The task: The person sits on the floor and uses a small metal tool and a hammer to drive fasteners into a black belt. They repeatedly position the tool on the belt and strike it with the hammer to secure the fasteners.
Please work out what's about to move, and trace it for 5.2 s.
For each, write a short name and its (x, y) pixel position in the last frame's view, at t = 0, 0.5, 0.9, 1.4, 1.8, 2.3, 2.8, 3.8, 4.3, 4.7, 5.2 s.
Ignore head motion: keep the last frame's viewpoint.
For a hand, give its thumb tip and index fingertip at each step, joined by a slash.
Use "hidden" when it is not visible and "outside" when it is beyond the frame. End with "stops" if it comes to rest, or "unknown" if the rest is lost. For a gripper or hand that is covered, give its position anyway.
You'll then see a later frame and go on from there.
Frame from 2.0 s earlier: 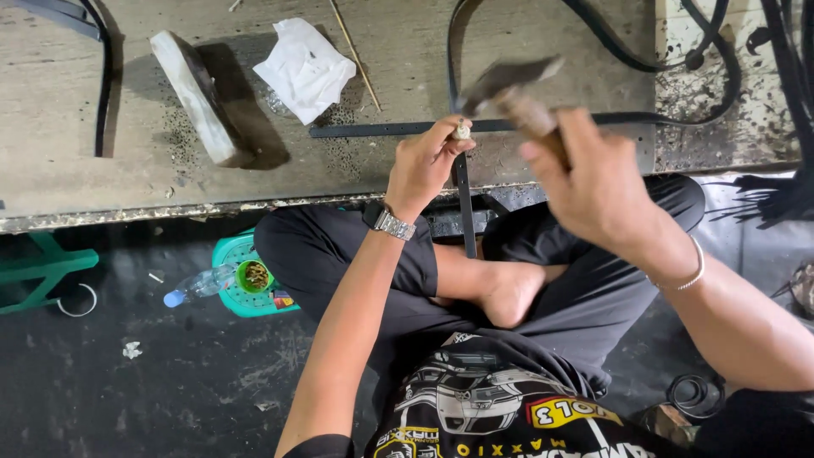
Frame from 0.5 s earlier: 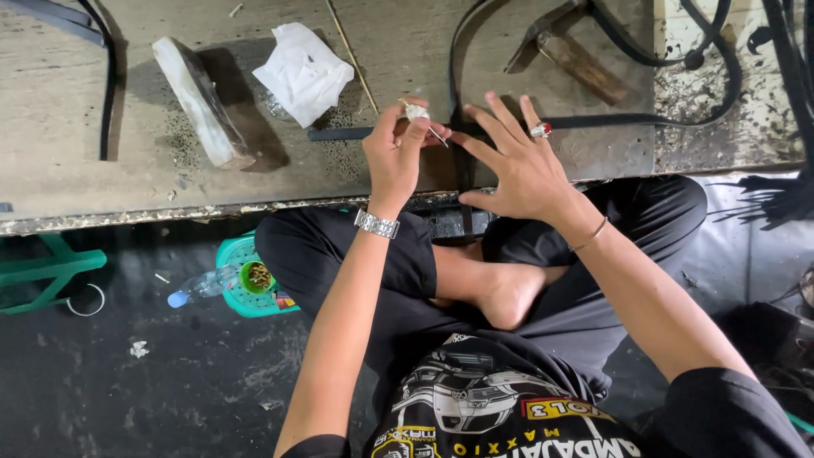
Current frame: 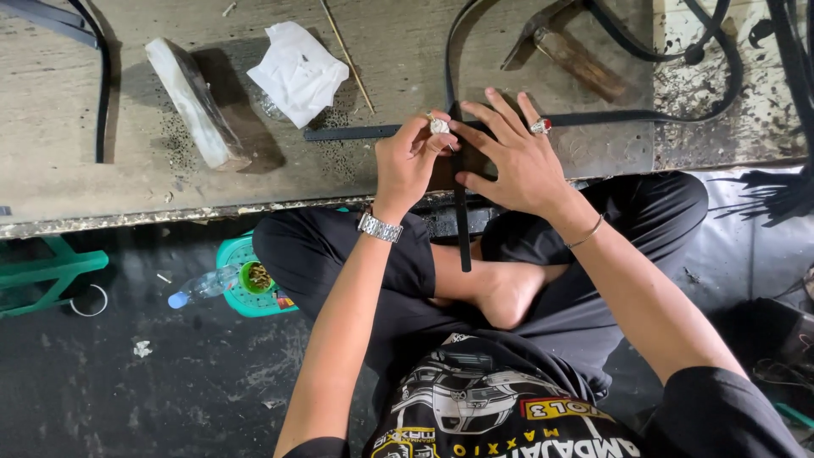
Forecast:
hammer with wooden handle: (561, 51) (561, 51) (561, 51) (561, 51) (561, 51) (542, 67) (547, 113) (554, 59) stops
metal punch with white wrapped grip: (440, 127) (444, 129) (445, 130) (446, 130) (453, 136) (458, 140) (459, 141) (404, 113) (442, 126) stops
left hand: (448, 130)/(446, 119) (455, 135)/(451, 122) (456, 135)/(453, 122) (458, 136)/(455, 122) (462, 144)/(462, 131) (464, 149)/(465, 133) (468, 147)/(466, 136) (402, 113)/(408, 103) (453, 130)/(449, 118) (454, 130)/(451, 118) (458, 133)/(455, 121)
right hand: (456, 176)/(451, 124) (455, 177)/(452, 127) (455, 177)/(451, 125) (454, 177)/(451, 125) (496, 136)/(487, 98) (548, 90)/(564, 107) (556, 167)/(563, 164) (447, 176)/(449, 126) (453, 181)/(456, 126) stops

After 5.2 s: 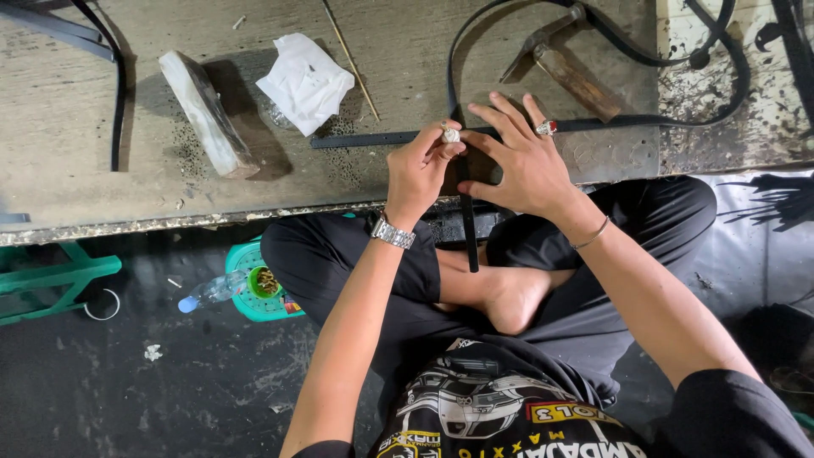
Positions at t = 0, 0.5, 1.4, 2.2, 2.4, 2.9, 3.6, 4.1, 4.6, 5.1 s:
hammer with wooden handle: (558, 66) (569, 52) (557, 83) (545, 68) (545, 68) (545, 68) (545, 68) (547, 85) (504, 127) (535, 72)
metal punch with white wrapped grip: (452, 136) (459, 140) (462, 144) (427, 125) (437, 128) (444, 129) (453, 135) (462, 138) (468, 142) (460, 141)
left hand: (462, 140)/(460, 128) (462, 151)/(464, 135) (467, 149)/(471, 134) (434, 126)/(435, 117) (444, 130)/(444, 120) (455, 131)/(452, 121) (458, 140)/(462, 137) (459, 143)/(467, 127) (468, 148)/(472, 124) (464, 148)/(468, 130)
right hand: (457, 187)/(460, 132) (570, 80)/(591, 82) (557, 108)/(585, 120) (451, 187)/(455, 129) (453, 188)/(456, 133) (455, 192)/(459, 135) (510, 122)/(524, 89) (553, 131)/(571, 131) (521, 165)/(542, 176) (551, 103)/(556, 79)

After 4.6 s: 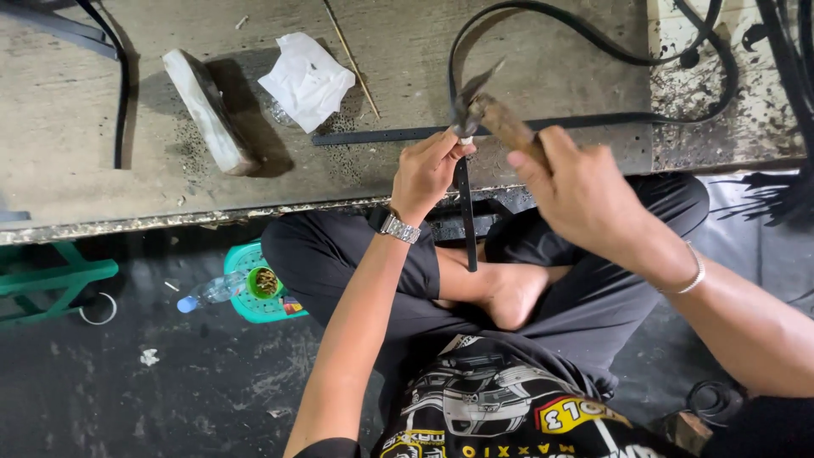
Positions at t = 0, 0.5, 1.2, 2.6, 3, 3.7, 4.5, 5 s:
hammer with wooden handle: (501, 121) (530, 70) (535, 71) (535, 71) (531, 85) (547, 76) stops
metal punch with white wrapped grip: (466, 139) (458, 137) (418, 118) (458, 137) (459, 139) (461, 139) (417, 119) (444, 129)
left hand: (466, 145)/(469, 121) (462, 144)/(466, 126) (422, 118)/(424, 106) (463, 147)/(464, 128) (460, 145)/(460, 124) (461, 148)/(460, 123) (425, 119)/(431, 115) (451, 133)/(452, 122)
right hand: (518, 158)/(539, 170) (546, 99)/(550, 77) (453, 182)/(456, 133) (537, 90)/(565, 62) (545, 113)/(557, 121) (553, 102)/(577, 99) (455, 184)/(457, 138) (459, 183)/(461, 136)

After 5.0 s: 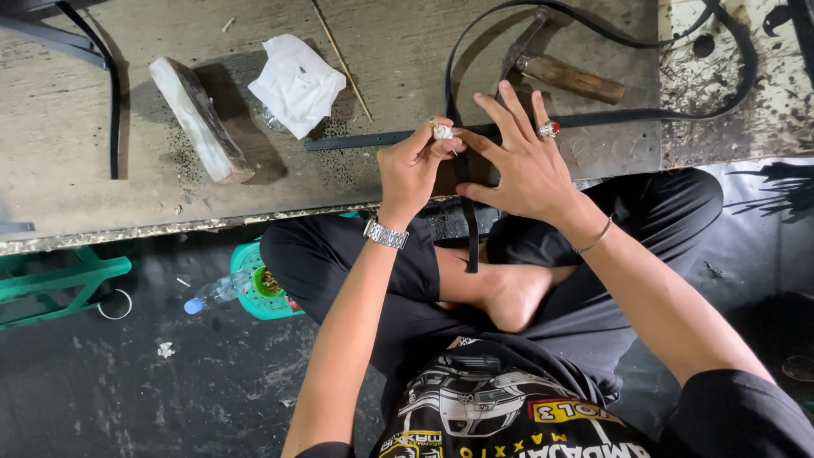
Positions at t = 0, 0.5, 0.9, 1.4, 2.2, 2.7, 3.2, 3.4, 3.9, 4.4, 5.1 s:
hammer with wooden handle: (551, 71) (551, 71) (543, 69) (500, 128) (523, 73) (523, 73) (523, 73) (523, 73) (523, 73) (518, 128) (543, 71)
metal punch with white wrapped grip: (443, 132) (451, 140) (455, 142) (463, 145) (459, 143) (404, 122) (439, 132) (441, 133) (450, 140) (460, 144) (460, 144)
left hand: (450, 137)/(451, 125) (460, 146)/(458, 130) (462, 150)/(461, 131) (466, 150)/(464, 125) (465, 150)/(464, 134) (408, 122)/(417, 116) (442, 139)/(447, 127) (447, 139)/(449, 127) (460, 148)/(459, 131) (465, 150)/(463, 133) (461, 149)/(458, 127)
right hand: (460, 187)/(462, 138) (468, 178)/(465, 129) (552, 90)/(579, 73) (517, 164)/(547, 148) (509, 127)/(498, 83) (449, 188)/(449, 137) (456, 184)/(455, 136) (458, 185)/(456, 138) (513, 103)/(528, 63) (533, 157)/(550, 148) (550, 106)/(575, 87)

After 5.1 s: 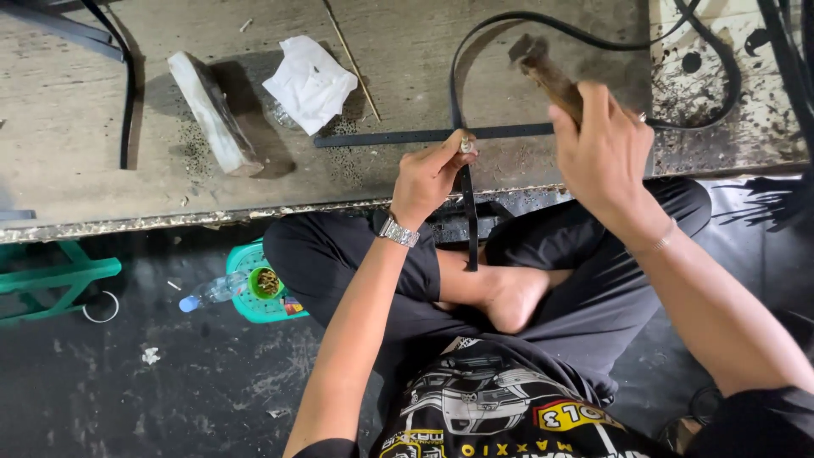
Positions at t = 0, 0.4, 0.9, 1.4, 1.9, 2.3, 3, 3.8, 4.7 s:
hammer with wooden handle: (549, 76) (540, 76) (540, 76) (540, 76) (540, 76) (540, 76) (546, 118) (546, 74) (546, 74)
metal punch with white wrapped grip: (467, 146) (460, 141) (413, 120) (441, 131) (445, 132) (460, 140) (464, 141) (442, 128) (405, 101)
left hand: (468, 152)/(466, 129) (471, 148)/(469, 129) (416, 121)/(420, 106) (450, 134)/(449, 119) (454, 135)/(452, 121) (467, 147)/(467, 129) (467, 146)/(469, 126) (450, 136)/(459, 139) (412, 103)/(415, 83)
right hand: (554, 112)/(577, 95) (462, 168)/(460, 130) (458, 179)/(454, 135) (464, 182)/(467, 137) (464, 184)/(467, 136) (538, 101)/(564, 70) (544, 165)/(567, 151) (456, 170)/(456, 126) (496, 166)/(503, 149)

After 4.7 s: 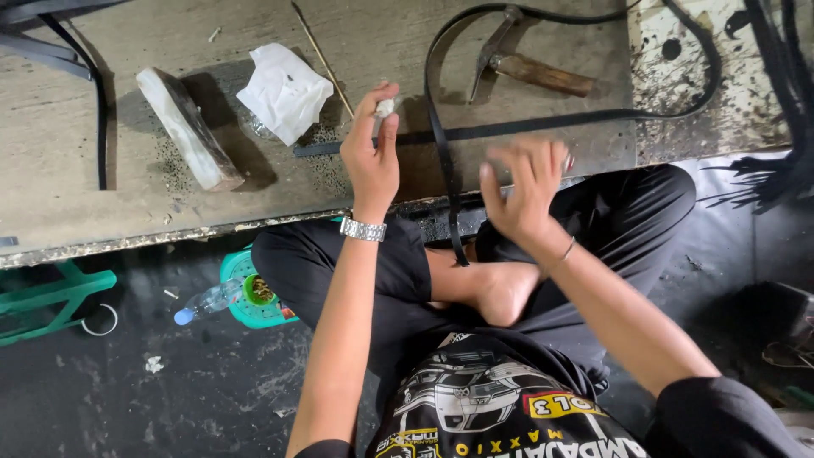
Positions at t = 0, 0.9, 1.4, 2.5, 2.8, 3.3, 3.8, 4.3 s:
metal punch with white wrapped grip: (384, 108) (414, 113) stops
long black belt: (430, 99) (437, 65) (405, 48) (356, 78) (358, 85) (401, 103) (474, 113) (496, 80)
left hand: (391, 112)/(393, 90) (378, 159)/(391, 177) (364, 138)/(371, 152) (311, 132)/(330, 140) (308, 135)/(328, 141) (393, 169)/(408, 171) (472, 212)/(478, 198) (480, 242)/(459, 258)
right hand: (481, 170)/(487, 152) (415, 193)/(417, 195) (413, 214)/(417, 163) (375, 227)/(371, 197) (376, 227)/(369, 180) (427, 189)/(404, 169) (498, 119)/(473, 86) (511, 76)/(503, 11)

